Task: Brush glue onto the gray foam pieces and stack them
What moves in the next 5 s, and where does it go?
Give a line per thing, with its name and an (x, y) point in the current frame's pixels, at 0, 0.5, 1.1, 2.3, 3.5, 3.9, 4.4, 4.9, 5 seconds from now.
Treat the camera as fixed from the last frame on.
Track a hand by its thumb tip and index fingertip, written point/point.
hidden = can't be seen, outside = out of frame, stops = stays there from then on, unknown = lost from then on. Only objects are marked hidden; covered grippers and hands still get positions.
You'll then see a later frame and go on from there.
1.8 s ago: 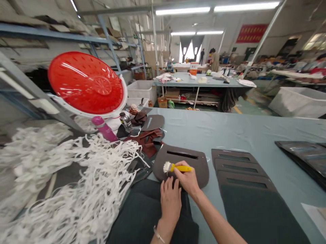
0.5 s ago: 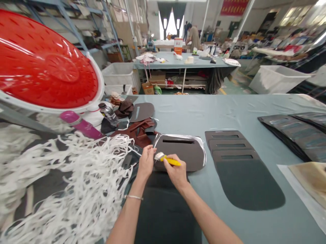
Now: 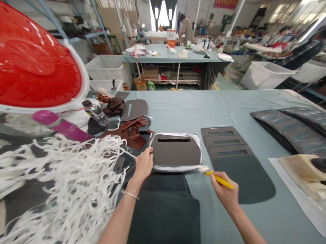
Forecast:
yellow-handled glue brush: (216, 178) (184, 144) (211, 143) (285, 171) (279, 167) (280, 167) (279, 165) stops
gray slotted foam piece: (176, 152) (174, 151) (174, 151) (233, 179) (242, 180) stops
left hand: (152, 154)/(154, 149) (170, 159)/(168, 151) (173, 159)/(172, 151) (232, 168)/(223, 163) (227, 177)/(222, 177) stops
right hand: (210, 175)/(211, 175) (183, 143)/(182, 144) (209, 143)/(207, 142) (281, 172)/(282, 173) (269, 169)/(271, 168) stops

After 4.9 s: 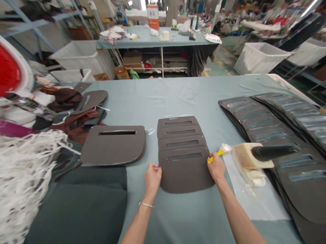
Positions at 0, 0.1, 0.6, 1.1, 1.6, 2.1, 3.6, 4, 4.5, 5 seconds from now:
yellow-handled glue brush: (218, 154) (218, 154) (219, 154) (213, 164) (194, 175) (225, 173) (91, 123) (132, 139) (57, 173) (74, 142)
gray slotted foam piece: (185, 170) (186, 171) (185, 170) (184, 155) stops
dark green fabric piece: (81, 210) (81, 210) (81, 210) (76, 223) (167, 194) (191, 188) (84, 193) stops
left hand: (160, 168)/(158, 167) (160, 169)/(158, 167) (160, 169)/(159, 167) (117, 215)/(112, 214) (163, 189)/(162, 177) (182, 213)/(185, 199) (91, 165)/(96, 157) (92, 165)/(97, 157) (62, 152)/(73, 147) (84, 157)/(87, 149)
right hand: (210, 158)/(211, 158) (210, 158)/(211, 157) (210, 158)/(211, 157) (200, 169)/(201, 167) (185, 186)/(188, 186) (220, 187)/(215, 178) (89, 121)/(97, 123) (130, 137)/(135, 140) (57, 175)/(60, 173) (73, 142)/(79, 141)

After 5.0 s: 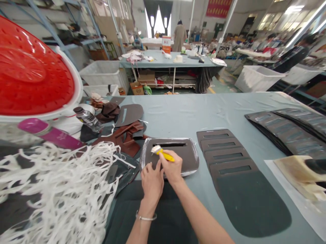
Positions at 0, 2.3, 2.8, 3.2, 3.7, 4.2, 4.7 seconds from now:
yellow-handled glue brush: (163, 154) hidden (298, 186) (290, 184) stops
gray slotted foam piece: (170, 156) (267, 221) (257, 207) (256, 205) (253, 203) stops
left hand: (161, 169)/(159, 161) (244, 209)/(236, 212) (244, 206)/(232, 205) (238, 205)/(232, 205) (235, 203)/(229, 204) (235, 203)/(229, 205) (232, 205)/(229, 205)

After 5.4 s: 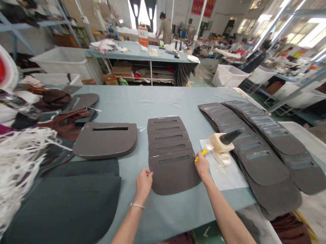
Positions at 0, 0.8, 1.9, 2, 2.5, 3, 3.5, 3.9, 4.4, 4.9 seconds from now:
yellow-handled glue brush: (203, 153) (192, 160) (208, 168) (207, 167) (146, 144) (60, 127) (124, 118) (129, 134) (55, 151) (84, 129)
gray slotted foam piece: (175, 172) (174, 155) stops
dark green fabric piece: (69, 205) (65, 209) (178, 188) (177, 185) (186, 182) stops
left hand: (151, 173)/(150, 173) (101, 206)/(99, 206) (167, 201)/(173, 188) (167, 201)/(172, 188) (123, 168)/(127, 161) (89, 154)/(92, 146) (89, 152)/(92, 145) (93, 152)/(96, 145) (59, 142)/(69, 137) (80, 145)/(82, 138)
right hand: (199, 160)/(197, 157) (182, 167)/(183, 165) (202, 176)/(200, 172) (201, 175)/(200, 171) (143, 146)/(146, 143) (58, 127)/(60, 128) (121, 116)/(125, 119) (127, 132)/(131, 134) (55, 151)/(57, 150) (82, 130)/(85, 129)

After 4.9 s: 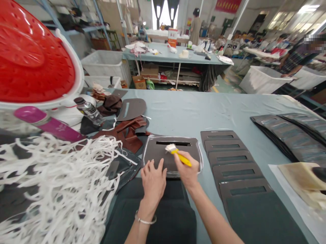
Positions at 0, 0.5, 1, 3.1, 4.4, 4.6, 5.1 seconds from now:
yellow-handled glue brush: (178, 155) (186, 147) (194, 144) hidden (316, 223) stops
gray slotted foam piece: (172, 156) (171, 156) (170, 156) (259, 240) outside outside outside
left hand: (163, 170)/(162, 160) (164, 168)/(162, 159) (164, 168)/(162, 160) (240, 229)/(222, 204) (255, 243)/(246, 237) (253, 242)/(245, 237) (253, 241)/(243, 237)
right hand: (178, 157)/(177, 155) (186, 148)/(184, 147) (193, 145)/(192, 144) unknown

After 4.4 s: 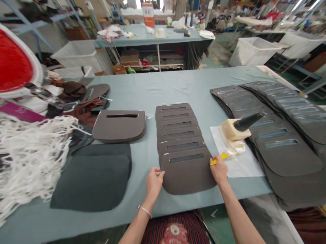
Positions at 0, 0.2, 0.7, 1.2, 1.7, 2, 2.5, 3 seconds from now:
yellow-handled glue brush: (220, 159) (221, 158) (220, 158) (220, 157) (219, 156) (220, 156) (186, 161) (150, 168)
dark green fabric piece: (93, 180) (93, 180) (93, 180) (93, 180) (93, 180) (93, 180) (90, 184) (116, 184)
left hand: (163, 171)/(160, 170) (163, 172)/(160, 171) (164, 171)/(160, 171) (165, 172)/(161, 172) (163, 173)/(160, 171) (160, 172)/(159, 170) (126, 187)/(126, 188) (133, 186)/(134, 185)
right hand: (212, 159)/(214, 160) (212, 159)/(214, 160) (213, 160)/(213, 160) (213, 159)/(213, 159) (211, 159)/(213, 159) (212, 159)/(214, 159) (178, 168)/(179, 168) (142, 182)/(143, 180)

